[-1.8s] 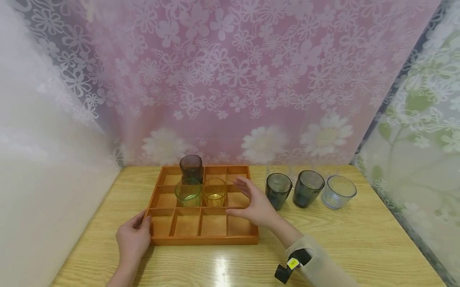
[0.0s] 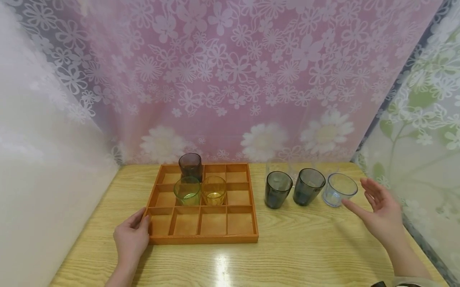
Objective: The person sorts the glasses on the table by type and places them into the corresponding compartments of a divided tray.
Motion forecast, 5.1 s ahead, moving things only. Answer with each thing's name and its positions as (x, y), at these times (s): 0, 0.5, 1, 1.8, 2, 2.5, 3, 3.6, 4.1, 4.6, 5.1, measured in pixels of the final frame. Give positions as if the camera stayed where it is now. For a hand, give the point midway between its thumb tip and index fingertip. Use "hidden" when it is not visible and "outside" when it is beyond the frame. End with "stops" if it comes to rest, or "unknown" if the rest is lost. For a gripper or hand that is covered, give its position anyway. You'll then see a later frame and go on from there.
short blue glass: (339, 190) (339, 190) (339, 190) (339, 189) (341, 189) (348, 186) (338, 183) (301, 188) (273, 189) (251, 187) (244, 186)
right hand: (359, 189) (355, 187) (346, 184) (339, 184) (341, 185) (346, 182) (334, 182) (297, 188) (271, 189) (249, 187) (242, 185)

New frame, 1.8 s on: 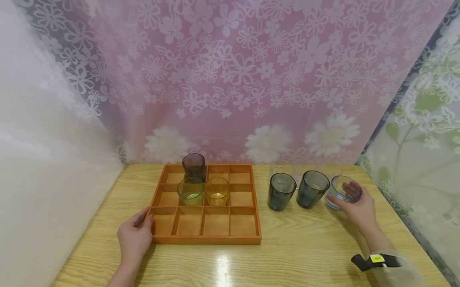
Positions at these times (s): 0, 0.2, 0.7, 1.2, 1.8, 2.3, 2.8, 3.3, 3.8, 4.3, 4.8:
short blue glass: (344, 192) (345, 193) (354, 189) (344, 187) (306, 191) (277, 191) (255, 188) (247, 187) (245, 185) (243, 190) (242, 191)
right hand: (344, 187) (346, 188) (351, 185) (339, 185) (302, 191) (275, 191) (253, 189) (246, 186) (244, 185) (246, 187) (248, 187)

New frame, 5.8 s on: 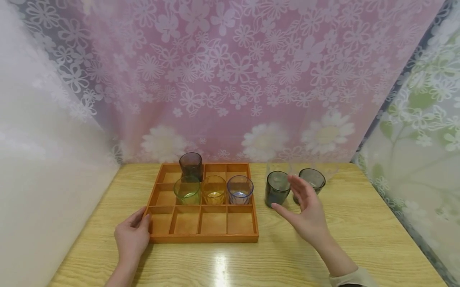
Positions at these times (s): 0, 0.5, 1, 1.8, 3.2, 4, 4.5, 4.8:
tall dark gray glass: (277, 189) (277, 189) (277, 190) (274, 192) (267, 163) (238, 152) (225, 154) (219, 155)
right hand: (287, 191) (286, 187) (282, 185) (273, 187) (266, 158) (238, 147) (225, 147) (220, 150)

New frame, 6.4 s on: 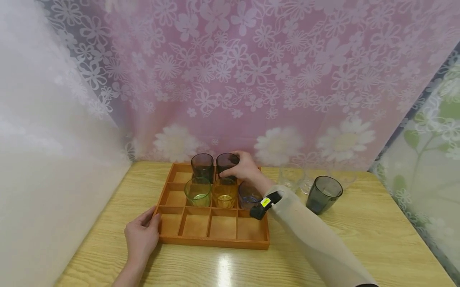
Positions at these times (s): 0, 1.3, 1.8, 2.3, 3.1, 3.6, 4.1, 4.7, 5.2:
tall dark gray glass: (323, 195) (323, 195) (323, 195) (323, 195) (323, 195) (333, 196) (328, 200) (326, 200) (324, 196)
right hand: (229, 164) (272, 161) (299, 160) (327, 168) (335, 184) (329, 187) (319, 192) (316, 194) (315, 190)

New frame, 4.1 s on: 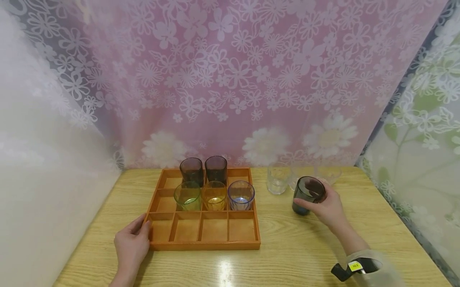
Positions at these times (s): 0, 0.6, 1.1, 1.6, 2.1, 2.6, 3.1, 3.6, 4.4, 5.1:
tall dark gray glass: (308, 195) (305, 196) (303, 192) (297, 188) (285, 183) (271, 170) (258, 162) (250, 160) (240, 165) (240, 168)
right hand: (305, 189) (303, 191) (301, 187) (294, 182) (283, 177) (270, 164) (257, 156) (249, 153) (238, 160) (236, 167)

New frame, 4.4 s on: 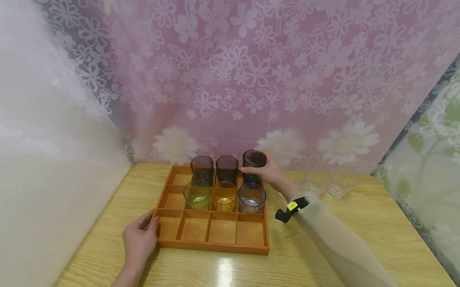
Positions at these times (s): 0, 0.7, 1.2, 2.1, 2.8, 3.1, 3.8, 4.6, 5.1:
right hand: (251, 161) (248, 168) (253, 166) (288, 160) (293, 164) (291, 170) (292, 178) (288, 182) (291, 183)

